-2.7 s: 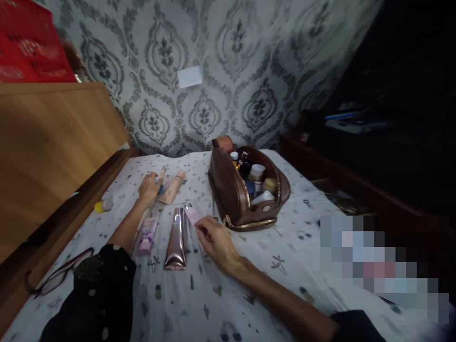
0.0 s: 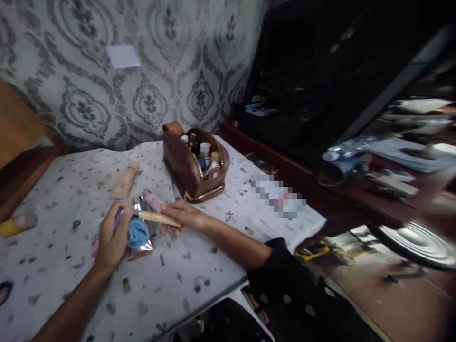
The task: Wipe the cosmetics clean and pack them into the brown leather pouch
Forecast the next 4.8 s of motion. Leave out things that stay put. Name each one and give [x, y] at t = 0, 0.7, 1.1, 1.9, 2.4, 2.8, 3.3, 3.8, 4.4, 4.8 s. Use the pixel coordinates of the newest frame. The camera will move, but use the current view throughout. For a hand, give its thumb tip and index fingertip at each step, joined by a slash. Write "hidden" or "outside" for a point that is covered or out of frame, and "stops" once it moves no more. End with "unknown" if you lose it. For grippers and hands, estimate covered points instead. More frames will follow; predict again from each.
slim cream-yellow tube with silver cap: [156, 218] [150, 215] [148, 208] stops
left hand: [131, 207]/[133, 212] [125, 204]/[132, 211] [126, 207]/[133, 202] [121, 203]/[126, 214] stops
right hand: [157, 204]/[161, 225] [151, 223]/[155, 216] [154, 212]/[158, 208] [156, 208]/[161, 200] [156, 206]/[161, 203] [156, 208]/[161, 197] [159, 207]/[165, 202] [156, 211]/[161, 202] [157, 208]/[161, 201] [157, 204]/[163, 206]

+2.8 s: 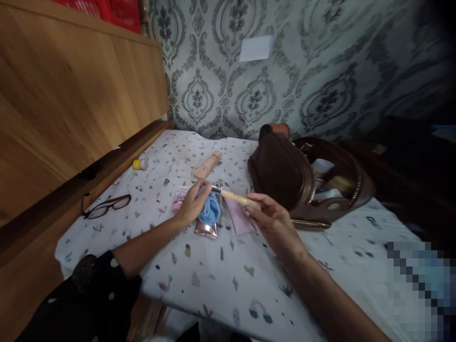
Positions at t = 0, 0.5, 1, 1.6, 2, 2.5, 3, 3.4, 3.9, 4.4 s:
right hand: [244, 205]/[247, 196] [247, 206]/[249, 203] [245, 208]/[246, 201] [245, 205]/[245, 199] [248, 202]/[245, 205] [250, 200]/[243, 199] [247, 201]/[247, 211] [250, 199]/[242, 203] [243, 206]/[246, 205] [249, 200]/[248, 217]

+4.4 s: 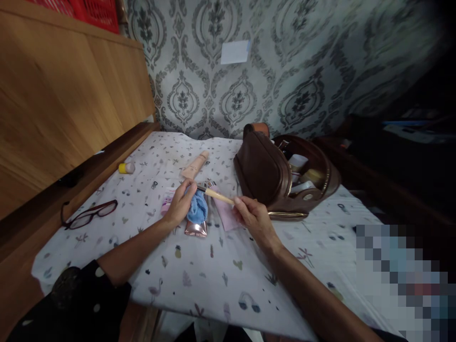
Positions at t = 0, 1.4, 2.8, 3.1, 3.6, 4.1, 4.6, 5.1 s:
blue cleaning cloth: [197, 208] [200, 212] [224, 223] [208, 218] [186, 207] [218, 231] [247, 235] [333, 266]
slim cream-yellow tube with silver cap: [218, 196] [212, 206] [230, 210] [227, 210] [207, 193] [200, 183] [225, 180] [334, 226]
left hand: [197, 182]/[196, 191] [205, 183]/[207, 187] [236, 224]/[233, 211] [222, 218]/[215, 220] [199, 177]/[190, 180] [231, 207]/[223, 200] [263, 206]/[252, 206] [369, 257]/[337, 256]
right hand: [234, 197]/[235, 213] [218, 212]/[223, 229] [235, 206]/[239, 211] [261, 195]/[258, 202] [254, 201]/[248, 205] [227, 219]/[227, 221] [287, 211]/[274, 226] outside/[386, 233]

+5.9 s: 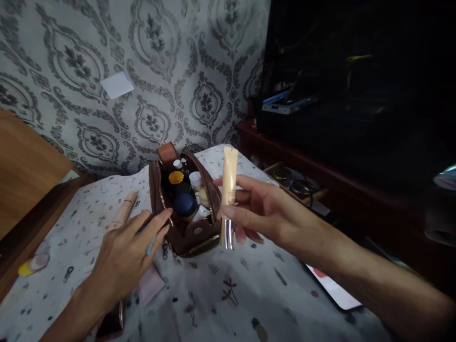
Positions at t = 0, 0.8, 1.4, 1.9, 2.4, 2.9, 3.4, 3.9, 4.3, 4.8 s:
blue cleaning cloth: [151, 244] [149, 244] [149, 246] [142, 251] [114, 263] [104, 270] [106, 264] [98, 274] [88, 287] [90, 309]
slim cream-yellow tube with silver cap: [229, 193] [180, 174] [184, 182] [187, 188] stops
shiny rose-gold metallic tube: [111, 321] [111, 321] [111, 321] [111, 321] [111, 321] [111, 321] [111, 321] [111, 321] [107, 336] [101, 336]
left hand: [164, 228]/[175, 208] [157, 231]/[165, 213] [156, 234]/[163, 214] [153, 237]/[163, 213] [128, 253]/[135, 237] [115, 255]/[116, 248] [120, 256]/[121, 246] [111, 255]/[111, 265] [95, 262]/[95, 277] [100, 276]/[113, 271]
right hand: [214, 209]/[214, 201] [181, 189]/[177, 168] [181, 191]/[179, 191] [170, 173]/[176, 176] unknown

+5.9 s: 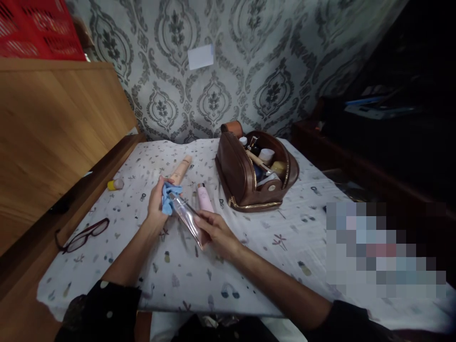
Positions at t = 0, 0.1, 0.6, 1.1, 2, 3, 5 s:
blue cleaning cloth: [169, 198] [175, 198] [172, 208] [183, 217] [182, 223] [177, 201] [174, 213]
shiny rose-gold metallic tube: [188, 219] [190, 213] [187, 228] [193, 216] [194, 226] [200, 186] [184, 204]
left hand: [165, 173]/[171, 183] [171, 176]/[177, 181] [169, 179]/[177, 194] [185, 188]/[192, 189] [202, 204]/[203, 205] [175, 178]/[187, 187] [165, 180]/[177, 183]
right hand: [192, 216]/[190, 220] [196, 212]/[194, 220] [185, 231]/[181, 221] [193, 220]/[190, 210] [203, 209]/[204, 197] [205, 201]/[217, 202] [190, 227]/[198, 217]

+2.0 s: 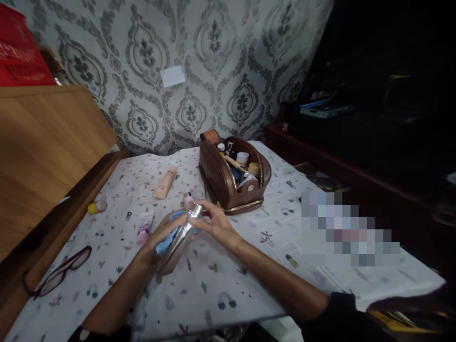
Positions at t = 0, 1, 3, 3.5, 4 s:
blue cleaning cloth: [168, 237] [162, 215] [160, 228] stops
shiny rose-gold metallic tube: [180, 238] [184, 196] [171, 217] [169, 223] [180, 209]
left hand: [186, 214]/[188, 215] [158, 192]/[171, 199] [147, 195]/[161, 197] [148, 194]/[157, 198] [161, 197]/[160, 195]
right hand: [188, 219]/[188, 207] [189, 211]/[202, 210] [178, 241]/[186, 228] [173, 238]/[180, 232] [186, 222]/[193, 205]

